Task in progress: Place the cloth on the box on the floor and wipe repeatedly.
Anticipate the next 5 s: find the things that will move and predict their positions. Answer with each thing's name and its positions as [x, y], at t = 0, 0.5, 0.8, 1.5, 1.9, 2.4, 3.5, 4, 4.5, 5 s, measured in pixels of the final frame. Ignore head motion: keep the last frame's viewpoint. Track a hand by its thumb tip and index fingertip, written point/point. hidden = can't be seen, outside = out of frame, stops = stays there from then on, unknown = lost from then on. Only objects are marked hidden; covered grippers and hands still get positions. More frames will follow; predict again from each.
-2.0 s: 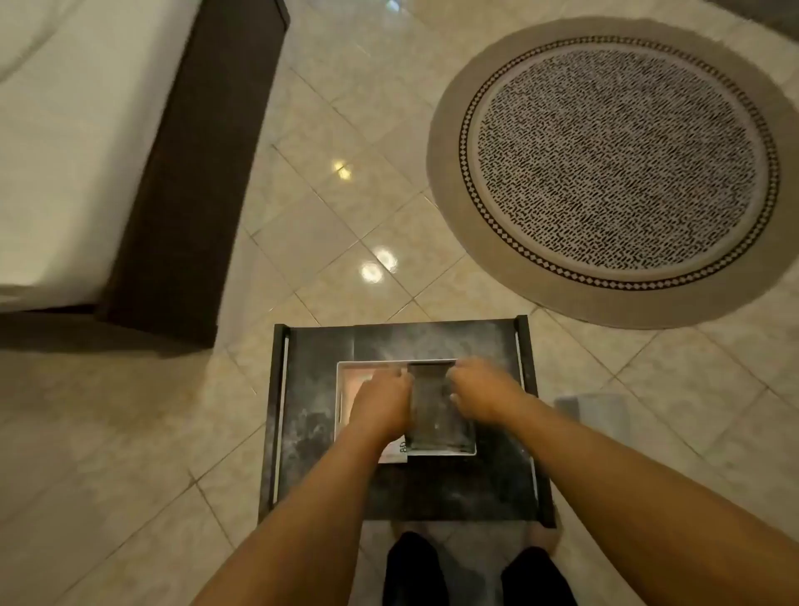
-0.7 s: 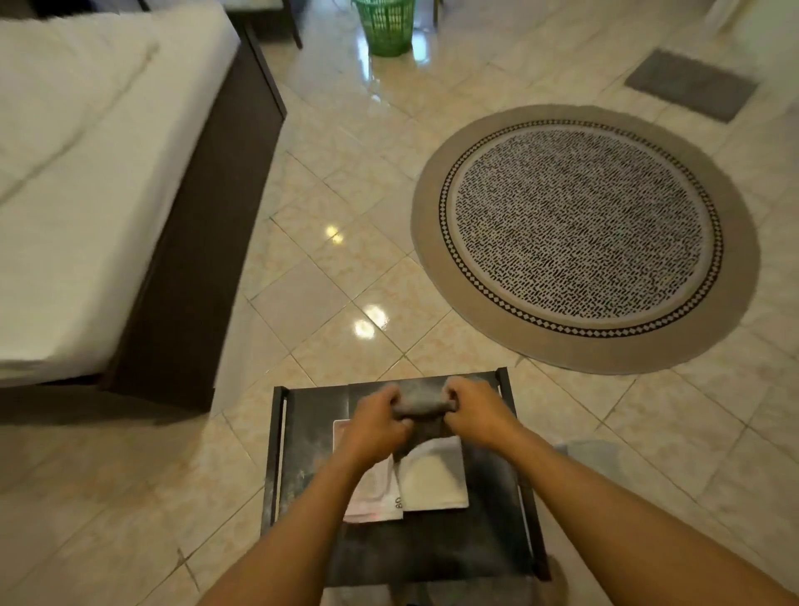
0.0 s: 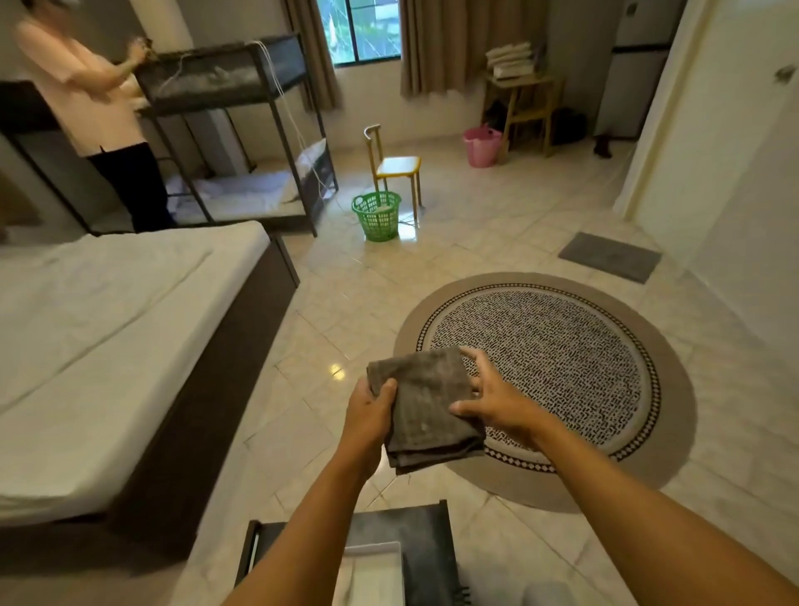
folded gray cloth: [427, 407] [475, 410] [502, 454] [556, 538] [547, 564] outside outside outside outside outside
left hand: [393, 376]/[395, 375] [461, 428]/[447, 379] [483, 474]/[471, 412] [543, 550]/[526, 495] [535, 574]/[521, 526] outside/[541, 596] outside/[537, 599] outside/[529, 602] outside outside
right hand: [448, 414]/[450, 351] [509, 424]/[486, 380] [542, 474]/[517, 412] [586, 558]/[560, 503] [573, 581]/[550, 532] outside/[575, 603] outside/[567, 604] outside/[568, 605] outside outside

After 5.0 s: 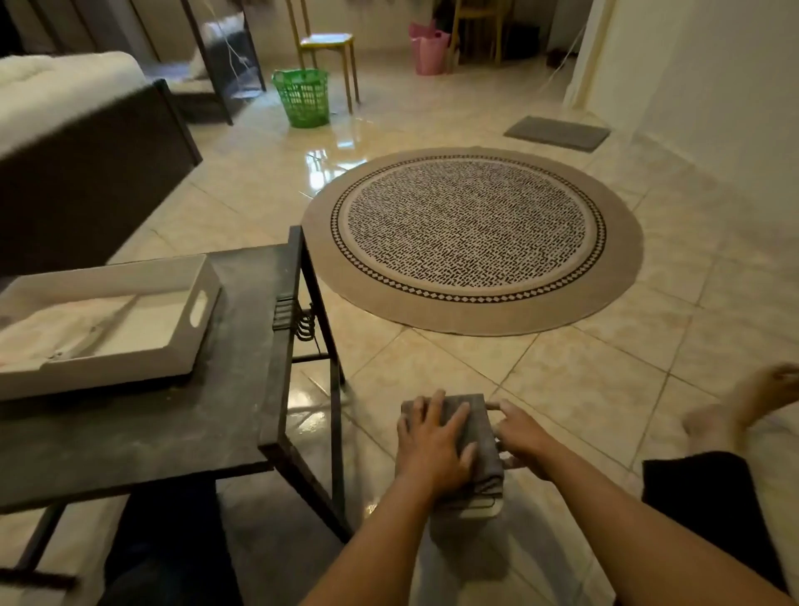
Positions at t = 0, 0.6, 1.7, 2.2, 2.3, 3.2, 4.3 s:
folded gray cloth: [456, 447] [448, 445] [441, 435] [438, 432] [436, 432] [436, 433] [422, 427]
left hand: [478, 444]/[468, 397] [482, 437]/[471, 393] [466, 415]/[460, 378] [459, 413]/[451, 376] [454, 419]/[445, 380] [459, 422]/[452, 384] [445, 416]/[434, 377]
right hand: [488, 430]/[481, 404] [490, 436]/[473, 395] [484, 430]/[464, 387] [483, 431]/[464, 386] [483, 430]/[464, 385] [481, 431]/[461, 384] [472, 428]/[461, 382]

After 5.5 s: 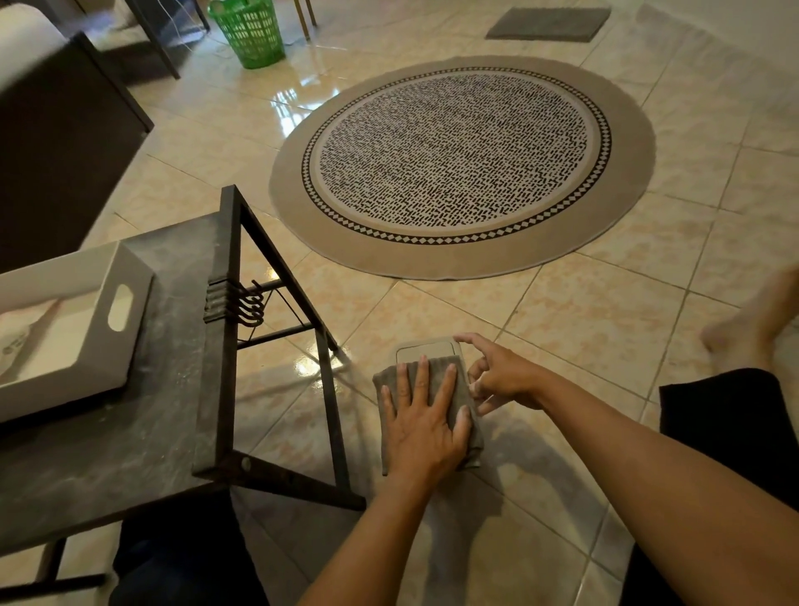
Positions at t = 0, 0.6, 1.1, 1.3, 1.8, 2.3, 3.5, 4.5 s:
folded gray cloth: [427, 415] [433, 424] [428, 403] [425, 409] [426, 407] [426, 395] [436, 407] [434, 416]
small gray lidded plastic box: [432, 387] [432, 387] [432, 387] [432, 387] [432, 387] [432, 387] [432, 387] [445, 370]
left hand: [464, 406]/[449, 360] [471, 414]/[457, 367] [460, 388]/[452, 344] [456, 398]/[450, 354] [452, 392]/[441, 348] [452, 377]/[443, 336] [466, 393]/[461, 349] [470, 405]/[450, 363]
right hand: [479, 394]/[452, 340] [481, 395]/[453, 339] [482, 399]/[454, 339] [478, 399]/[452, 340] [478, 394]/[451, 338] [480, 390]/[450, 337] [476, 395]/[452, 338] [485, 394]/[488, 334]

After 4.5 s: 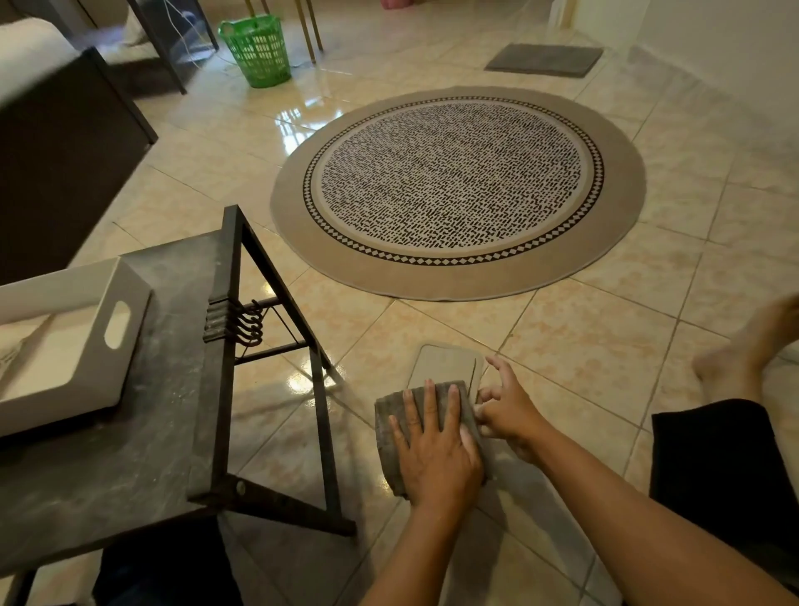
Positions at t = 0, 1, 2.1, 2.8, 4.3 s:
folded gray cloth: [429, 440] [427, 428] [440, 415] [438, 414] [412, 421]
small gray lidded plastic box: [442, 394] [473, 406] [413, 406] stops
left hand: [465, 429]/[446, 385] [468, 414]/[463, 372] [467, 402]/[456, 359] [472, 400]/[463, 358] [443, 402]/[425, 361]
right hand: [480, 418]/[484, 357] [501, 384]/[476, 361] [487, 402]/[465, 370] [487, 399]/[464, 368] [481, 399]/[465, 369]

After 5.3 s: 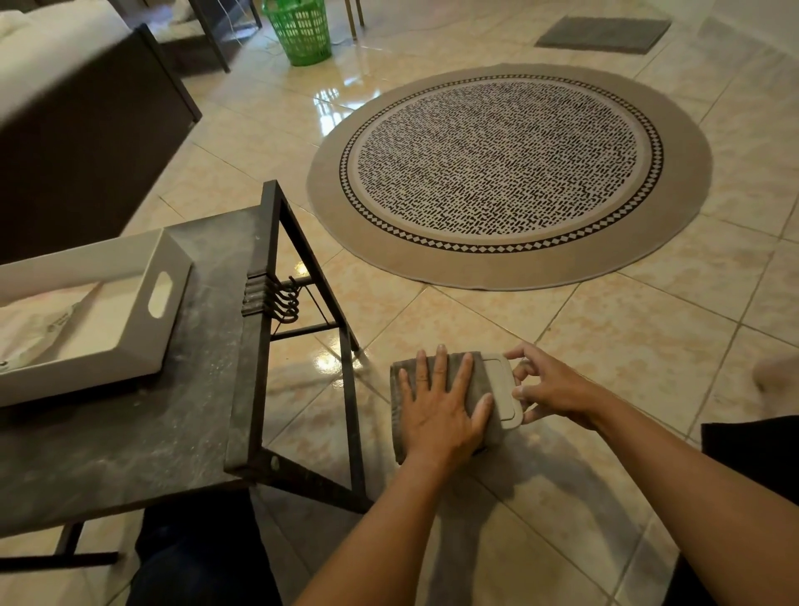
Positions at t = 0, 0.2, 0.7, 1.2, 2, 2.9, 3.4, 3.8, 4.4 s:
folded gray cloth: [444, 407] [427, 408] [453, 414] [475, 409] [473, 399] [428, 399] [456, 404] [447, 406] [450, 399]
small gray lidded plastic box: [472, 401] [472, 401] [472, 401] [472, 401] [472, 401] [472, 401] [451, 371] [456, 369] [466, 370]
left hand: [486, 393]/[464, 347] [466, 391]/[441, 346] [491, 405]/[484, 360] [518, 401]/[507, 354] [505, 383]/[500, 343] [453, 374]/[438, 336] [488, 390]/[469, 348] [479, 390]/[466, 351] [472, 384]/[466, 343]
right hand: [517, 393]/[502, 362] [515, 392]/[502, 360] [518, 401]/[500, 361] [529, 402]/[499, 363] [507, 387]/[498, 357] [510, 392]/[496, 356] [510, 391]/[515, 358] [513, 373]/[493, 346] [494, 380]/[482, 328]

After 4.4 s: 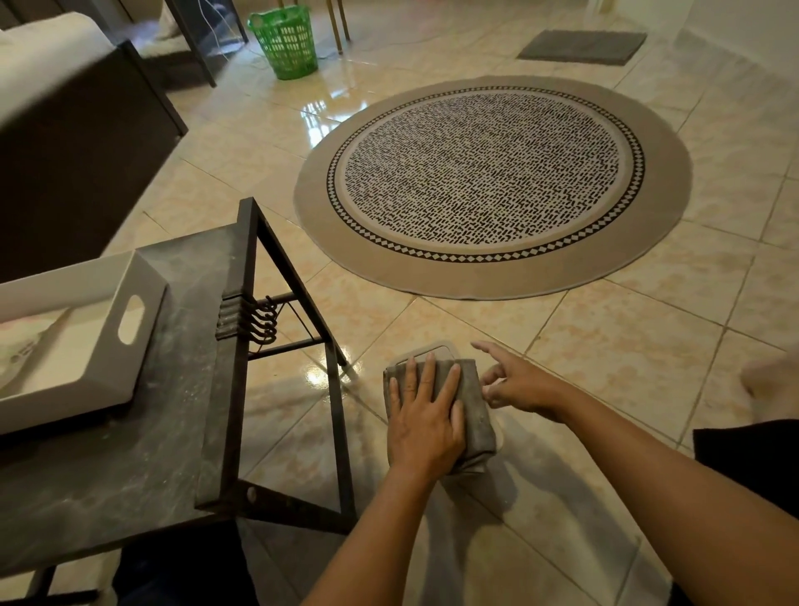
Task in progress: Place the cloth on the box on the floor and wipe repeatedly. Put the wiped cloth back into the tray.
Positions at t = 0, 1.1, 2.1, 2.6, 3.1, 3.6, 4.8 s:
folded gray cloth: [439, 415] [433, 404] [433, 429] [442, 430] [441, 422] [427, 403] [427, 388]
small gray lidded plastic box: [443, 400] [440, 423] stops
left hand: [461, 399]/[454, 357] [455, 385]/[442, 345] [452, 420]/[435, 374] [478, 414]/[463, 368] [473, 403]/[465, 360] [452, 383]/[439, 342] [428, 364]/[421, 360]
right hand: [484, 394]/[470, 340] [486, 402]/[457, 350] [480, 401]/[458, 353] [489, 412]/[459, 352] [490, 411]/[459, 354] [486, 411]/[462, 352] [456, 333]/[452, 309]

